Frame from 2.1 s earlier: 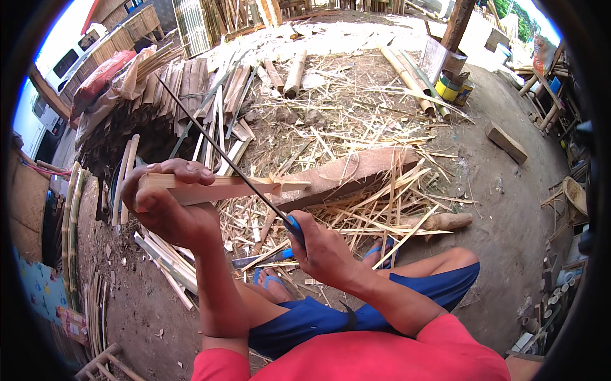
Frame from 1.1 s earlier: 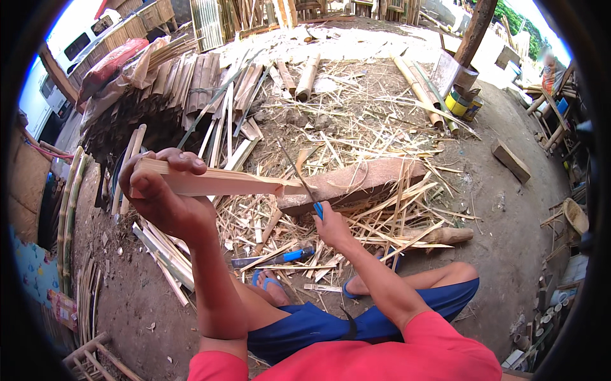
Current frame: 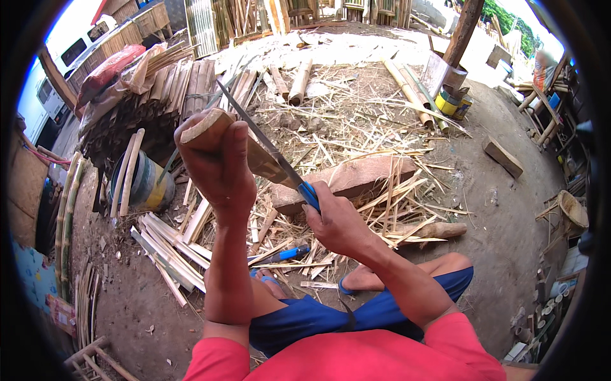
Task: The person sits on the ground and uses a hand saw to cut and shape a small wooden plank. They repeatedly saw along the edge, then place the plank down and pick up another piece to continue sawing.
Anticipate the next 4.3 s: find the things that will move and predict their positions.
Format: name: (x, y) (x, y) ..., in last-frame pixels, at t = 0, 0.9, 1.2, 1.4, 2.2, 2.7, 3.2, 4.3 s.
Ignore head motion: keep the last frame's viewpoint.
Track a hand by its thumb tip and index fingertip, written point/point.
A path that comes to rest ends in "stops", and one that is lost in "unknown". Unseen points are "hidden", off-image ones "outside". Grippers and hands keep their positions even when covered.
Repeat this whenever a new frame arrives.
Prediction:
long knife with blue handle: (275, 155) (288, 172) (281, 162) (272, 147) (317, 200) (313, 127) (311, 200) (330, 204)
split bamboo slat: (250, 154) (232, 160) (244, 153) (246, 154) (228, 160) (251, 158) (253, 153) (225, 125)
left hand: (243, 126)/(206, 118) (207, 135)/(190, 130) (231, 134)/(206, 124) (232, 133)/(208, 124) (198, 134)/(172, 132) (248, 146)/(200, 107) (257, 134)/(230, 107) (250, 151)/(236, 143)
right hand: (308, 206)/(313, 192) (307, 215)/(314, 207) (304, 203)/(312, 193) (306, 211)/(314, 200) (324, 222)/(329, 221) (327, 212)/(334, 190) (321, 222)/(326, 213) (338, 235)/(344, 233)

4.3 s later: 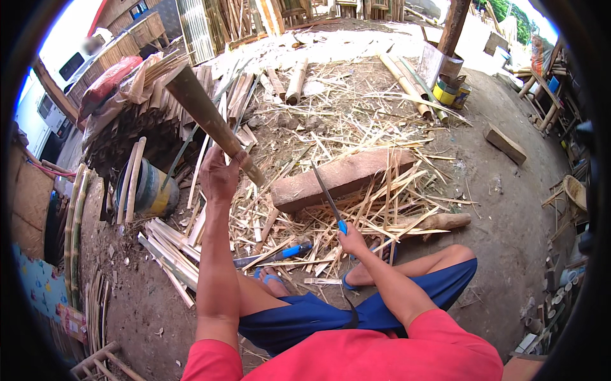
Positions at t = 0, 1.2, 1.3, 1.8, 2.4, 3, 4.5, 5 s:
long knife with blue handle: (329, 200) (304, 191) (303, 183) (315, 191) (319, 196) (286, 188) (292, 184) (318, 203)
split bamboo slat: (218, 129) (227, 168) (228, 158) (223, 160) (217, 160) (224, 168) stops
left hand: (244, 152)/(230, 145) (216, 142)/(210, 156) (217, 130)/(210, 143) (208, 138)/(206, 154) (174, 157)/(178, 136) (198, 161)/(204, 152) (223, 151)/(218, 134) (222, 150)/(218, 147)
right hand: (339, 230)/(345, 228) (308, 213)/(313, 205) (308, 211)/(311, 208) (320, 219)/(326, 214) (329, 223)/(334, 218) (298, 220)/(302, 206) (309, 221)/(314, 210) (325, 224)/(331, 219)

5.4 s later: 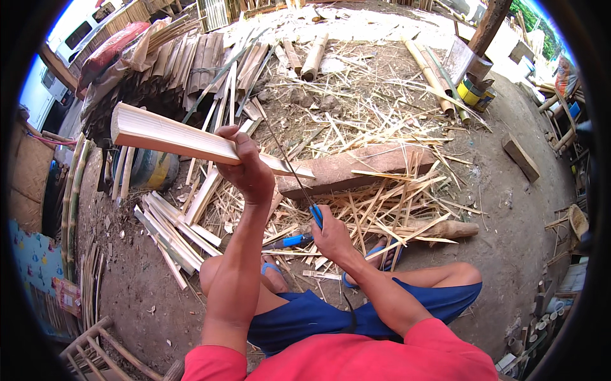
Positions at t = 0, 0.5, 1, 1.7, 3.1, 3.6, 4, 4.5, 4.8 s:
long knife with blue handle: (297, 179) (325, 194) (276, 204) (254, 216) (317, 172) (290, 163) (303, 179) (289, 166) (305, 172)
split bamboo slat: (224, 150) (220, 135) (191, 188) hidden hidden hidden hidden hidden hidden
split bamboo slat: hidden (221, 173) (221, 173) (215, 179) (198, 156) (257, 170) (255, 197) (254, 183) (256, 189)
left hand: (244, 135)/(237, 129) (289, 160)/(275, 150) (220, 243)/(212, 243) (204, 225)/(196, 216) (113, 121)/(106, 122) (248, 158)/(203, 143) (242, 214)/(184, 191) (206, 181)/(172, 165) (209, 200)/(173, 184)
right hand: (314, 222)/(319, 211) (332, 227)/(337, 222) (298, 233)/(301, 223) (275, 241)/(278, 232) (337, 234)/(341, 218) (327, 240)/(332, 210) (331, 228)/(340, 220) (323, 238)/(331, 216) (325, 228)/(334, 216)

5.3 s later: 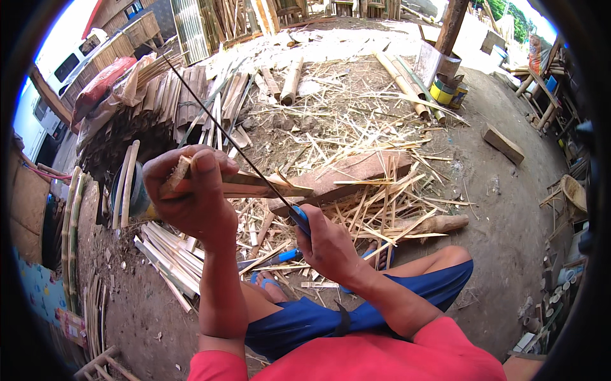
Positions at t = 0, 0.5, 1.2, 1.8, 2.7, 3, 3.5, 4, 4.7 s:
long knife with blue handle: (251, 166) (246, 175) (328, 156) (266, 161) (298, 189) (239, 171) (274, 182) (299, 200) (308, 191)
split bamboo slat: (239, 185) (236, 179) (226, 175) (247, 185) (247, 179) (236, 182) (223, 184) (226, 197) (221, 173)
left hand: (203, 154)/(183, 156) (170, 153)/(161, 153) (196, 143)/(182, 127) (239, 148)/(207, 146) (235, 155)/(203, 149) (204, 175)/(182, 163) (168, 154)/(163, 152) (159, 205)/(155, 173) (145, 163)/(155, 146)
right hand: (302, 233)/(308, 219) (300, 231)/(304, 217) (339, 211)/(343, 198) (304, 223)/(310, 205) (305, 219)/(311, 217) (292, 226)/(298, 209) (293, 221)/(300, 212) (308, 222)/(314, 217) (318, 217)/(323, 215)

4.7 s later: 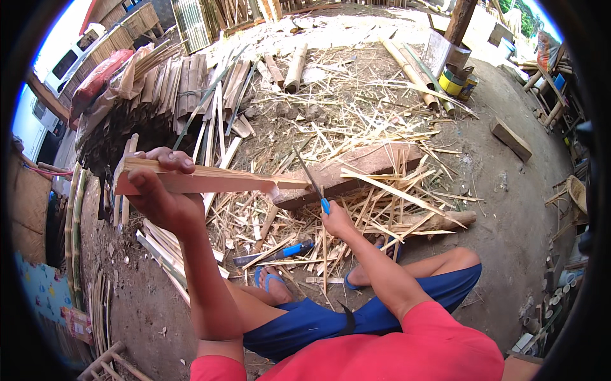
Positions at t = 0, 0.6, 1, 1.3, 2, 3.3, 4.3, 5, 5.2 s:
long knife with blue handle: (314, 186) (324, 204) (290, 141) (286, 176) (274, 168) (373, 184) (280, 187) (305, 192) (272, 189)
split bamboo slat: (218, 180) (205, 189) (217, 188) (222, 148) (226, 153) (239, 150) (225, 164) (217, 177) (217, 183)
left hand: (130, 176)/(143, 152) (133, 169)/(141, 146) (178, 141)/(146, 128) (212, 94)/(176, 90) (222, 112)/(202, 105) (214, 137)/(194, 132) (213, 139)/(201, 139) (209, 155)/(200, 158) (207, 169)/(202, 174)
right hand: (324, 213)/(329, 210) (338, 234)/(343, 228) (321, 217)/(326, 192) (304, 205)/(311, 190) (298, 204)/(302, 188) (365, 210)/(371, 212) (302, 227)/(305, 208) (312, 224)/(317, 224) (309, 241)/(313, 227)

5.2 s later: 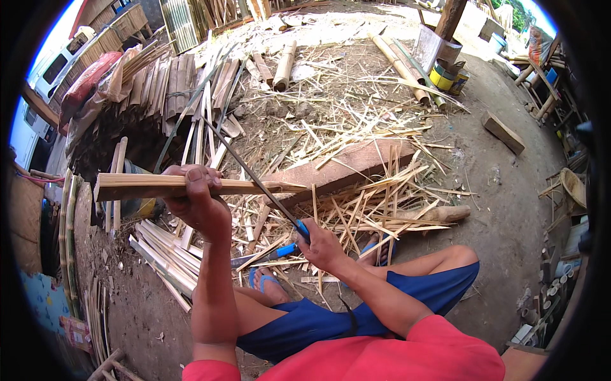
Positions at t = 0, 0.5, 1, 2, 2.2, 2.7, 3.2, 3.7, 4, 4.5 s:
long knife with blue handle: (264, 190) (286, 191) (309, 201) (245, 184) (302, 201) (307, 202) (260, 186) (284, 197) (265, 194) (308, 204)
split bamboo slat: (205, 186) (202, 189) (196, 184) (196, 197) (195, 199) (189, 195) (196, 194) (192, 191) (198, 188) (196, 164)
left hand: (194, 171)/(190, 177) (191, 170)/(185, 178) (178, 167)/(176, 170) (170, 203)/(184, 182) (167, 203)/(183, 182) (158, 194)/(175, 176) (181, 172)/(186, 174) (185, 170)/(174, 165) (197, 166)/(184, 161) (257, 177)/(238, 168)
right hand: (303, 241)/(306, 227) (299, 230)/(305, 224) (320, 230)/(324, 225) (284, 236)/(288, 222) (302, 222)/(307, 215) (316, 225)/(322, 220) (280, 231)/(284, 215) (300, 230)/(305, 221) (293, 236)/(297, 225) (320, 235)/(325, 230)

